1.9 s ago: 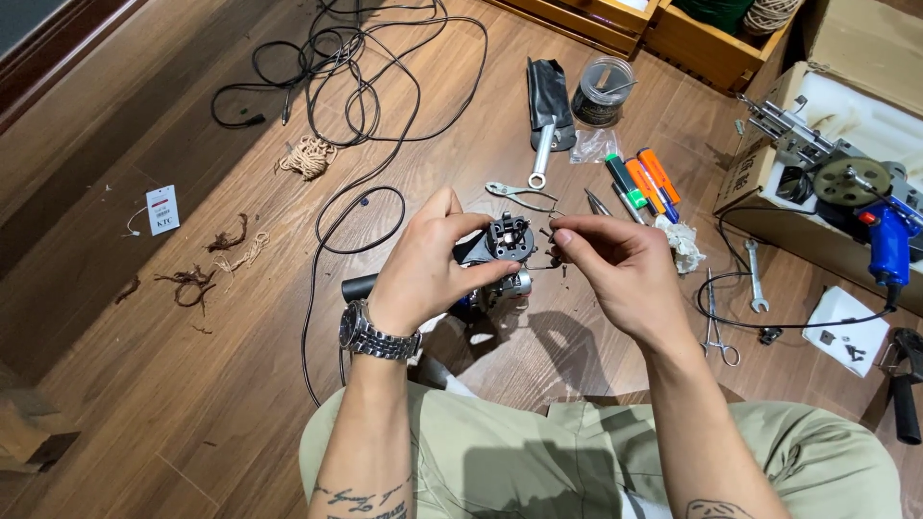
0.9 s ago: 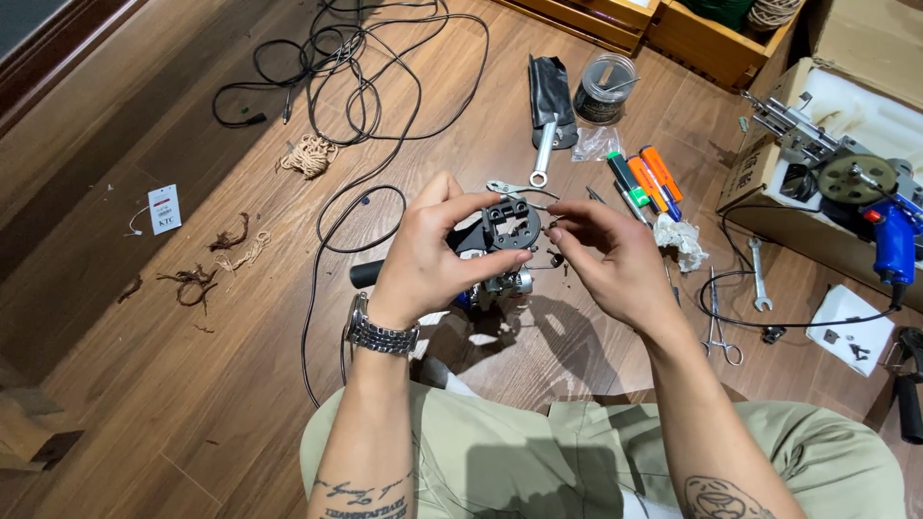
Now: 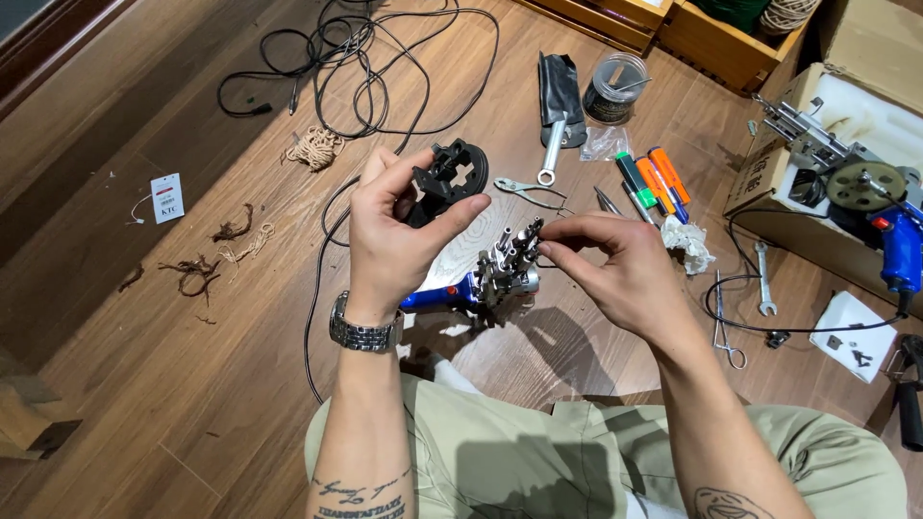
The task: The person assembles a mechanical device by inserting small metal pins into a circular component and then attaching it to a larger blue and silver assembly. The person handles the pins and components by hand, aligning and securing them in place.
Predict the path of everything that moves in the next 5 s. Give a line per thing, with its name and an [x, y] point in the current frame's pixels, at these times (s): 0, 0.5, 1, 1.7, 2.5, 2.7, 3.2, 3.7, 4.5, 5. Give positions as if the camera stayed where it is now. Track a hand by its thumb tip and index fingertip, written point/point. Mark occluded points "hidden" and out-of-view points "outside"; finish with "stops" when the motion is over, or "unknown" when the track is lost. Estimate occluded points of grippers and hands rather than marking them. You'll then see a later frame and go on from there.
black circular component with handle: [450, 176] [451, 178] [453, 178] [452, 181] [452, 182] [452, 184] [455, 186] [454, 186] [459, 194] [468, 207]
left hand: [479, 198]/[445, 147] [480, 200]/[443, 148] [480, 203]/[445, 152] [481, 206]/[445, 153] [482, 205]/[444, 157] [482, 206]/[444, 157] [485, 209]/[447, 159] [488, 208]/[447, 161] [489, 217]/[452, 170] [500, 234]/[466, 182]
right hand: [545, 246]/[533, 231] [535, 250]/[537, 239] [539, 251]/[541, 242] [531, 253]/[540, 236] [534, 253]/[535, 239] [528, 252]/[539, 232] [531, 250]/[539, 243] [534, 249]/[538, 244] [526, 250]/[547, 247] [527, 259]/[544, 240]

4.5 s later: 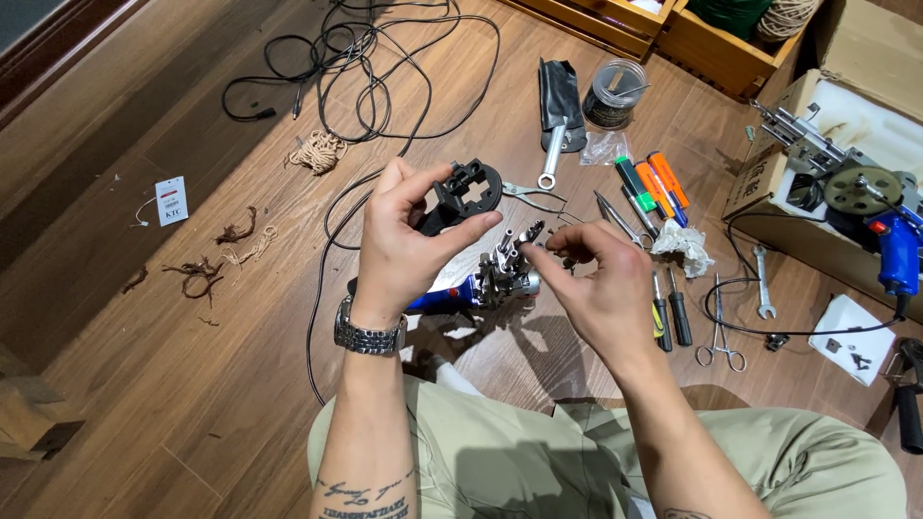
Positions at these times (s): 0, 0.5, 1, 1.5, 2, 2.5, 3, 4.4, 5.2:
black circular component with handle: [463, 195] [472, 208] [475, 212] [475, 213] [475, 215] [476, 215] [488, 229] [512, 239] [511, 241]
left hand: [493, 217]/[456, 171] [503, 234]/[469, 183] [506, 239]/[474, 184] [505, 243]/[474, 187] [504, 243]/[472, 186] [503, 245]/[474, 190] [514, 258]/[488, 198] [529, 270]/[512, 216] [529, 271]/[507, 218]
right hand: [528, 251]/[549, 247] [529, 259]/[546, 240] [533, 253]/[540, 246] [536, 249]/[546, 246] [529, 254]/[542, 237] [538, 250]/[540, 238] [579, 236]/[584, 219] [566, 236]/[563, 220] [565, 240]/[561, 224]

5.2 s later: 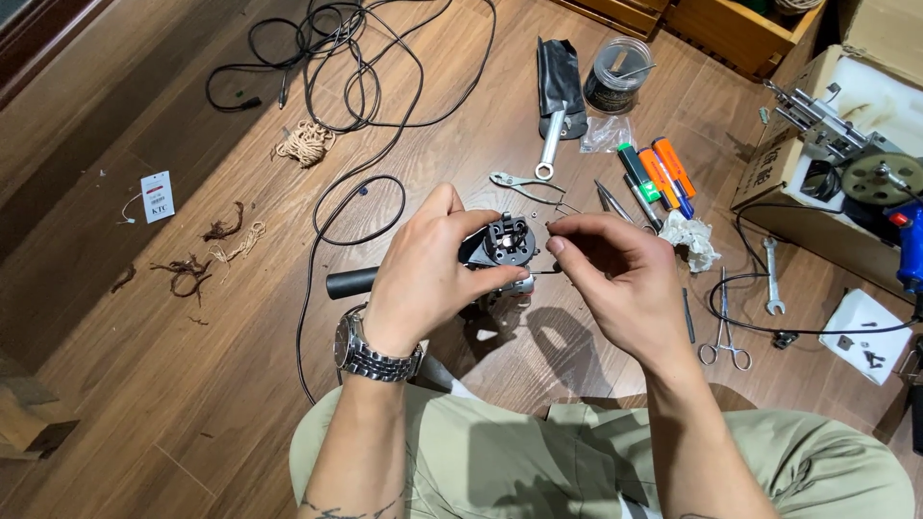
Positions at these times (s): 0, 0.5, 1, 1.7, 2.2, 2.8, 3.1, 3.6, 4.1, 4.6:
black circular component with handle: [499, 244] [501, 243] [501, 251] [509, 262] stops
small metal pin piece: [548, 231] [536, 243] [534, 248] [534, 250] [535, 249] [536, 250] [541, 251] stops
left hand: [518, 276]/[495, 219] [515, 274]/[496, 219] [522, 283]/[499, 220] [527, 293]/[506, 236] [528, 293]/[505, 230] [529, 291]/[506, 233] [529, 283]/[509, 228] [527, 292]/[509, 231] stops
right hand: [555, 245]/[552, 227] [540, 251]/[540, 230] [543, 257]/[542, 242] [538, 258]/[539, 253] [545, 260]/[541, 253] [545, 261]/[542, 249] [550, 264]/[548, 252] stops

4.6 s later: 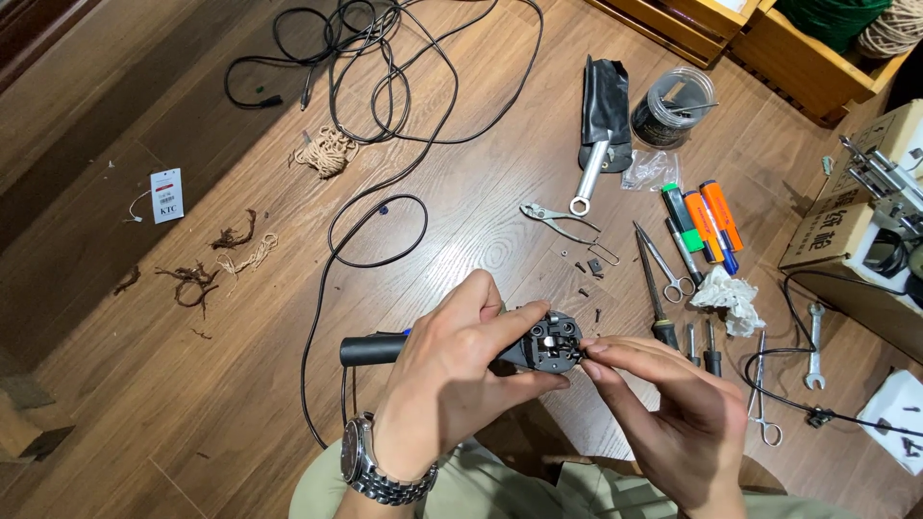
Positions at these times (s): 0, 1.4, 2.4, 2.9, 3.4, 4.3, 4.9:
left hand: [558, 386]/[550, 310] [565, 375]/[542, 307] [561, 371]/[542, 299] [560, 362]/[539, 302] stops
right hand: [591, 366]/[591, 356] [580, 368]/[574, 357] [577, 366]/[574, 346] [567, 356]/[565, 347] [560, 358]/[574, 335] [559, 356]/[571, 339] [560, 363]/[567, 341]

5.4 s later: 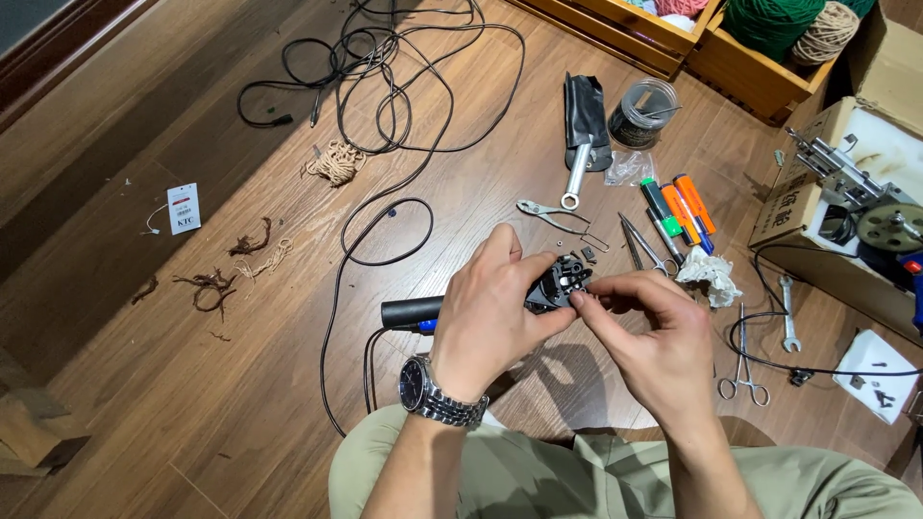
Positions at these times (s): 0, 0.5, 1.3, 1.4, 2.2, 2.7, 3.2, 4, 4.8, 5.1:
black circular component with handle: [552, 284] [553, 284] [556, 283] [556, 284] [557, 284] [556, 284] [557, 284] [557, 283] [554, 279] [539, 263]
left hand: [567, 321]/[553, 260] [571, 323]/[554, 260] [578, 313]/[552, 265] [577, 310]/[552, 267] [579, 312]/[552, 269] [577, 308]/[552, 266] [578, 310]/[553, 264] [579, 312]/[552, 266] [581, 311]/[554, 255] [556, 295]/[537, 238]
right hand: [580, 299]/[587, 288] [580, 298]/[585, 290] [588, 298]/[583, 292] [583, 298]/[588, 297] [585, 297]/[582, 291] [579, 298]/[586, 292] [583, 298]/[585, 293] [585, 298]/[582, 295] [588, 296]/[583, 291] [582, 278]/[574, 274]

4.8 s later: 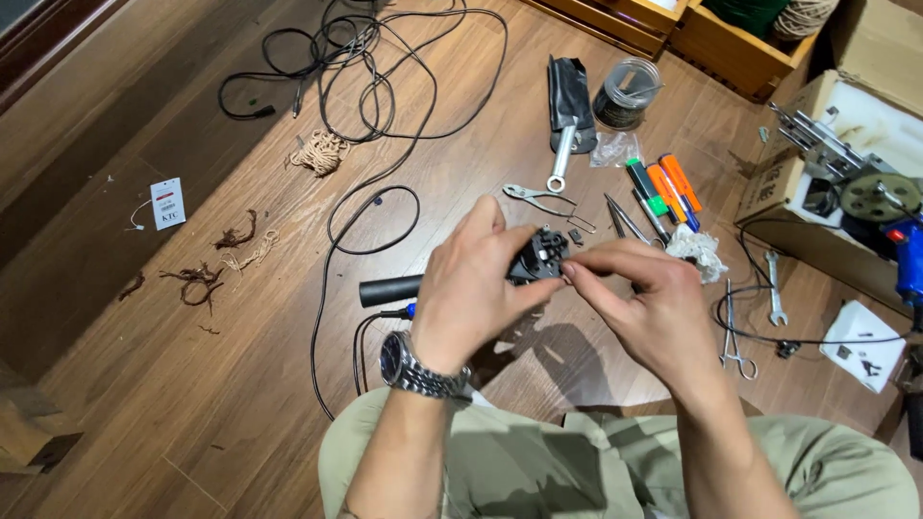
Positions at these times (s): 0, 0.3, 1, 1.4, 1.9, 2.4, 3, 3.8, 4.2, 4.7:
black circular component with handle: [535, 257] [523, 244] [540, 244] [541, 237] [570, 231] [586, 229] [587, 242] [632, 368] [596, 339] [587, 337]
left hand: [563, 287]/[535, 233] [538, 273]/[518, 217] [548, 266]/[533, 224] [547, 259]/[527, 221] [574, 238]/[546, 231] [589, 243]/[565, 204] [589, 262]/[561, 222] [660, 390]/[619, 343] [611, 361]/[586, 330] [594, 339]/[573, 306]
right hand: [567, 271]/[563, 267] [561, 253]/[554, 250] [564, 250]/[553, 240] [565, 244]/[555, 233] [589, 212]/[572, 205] [607, 222]/[587, 211] [606, 244]/[597, 230] [635, 285]/[627, 291] [634, 339]/[623, 333] [625, 331]/[609, 318]

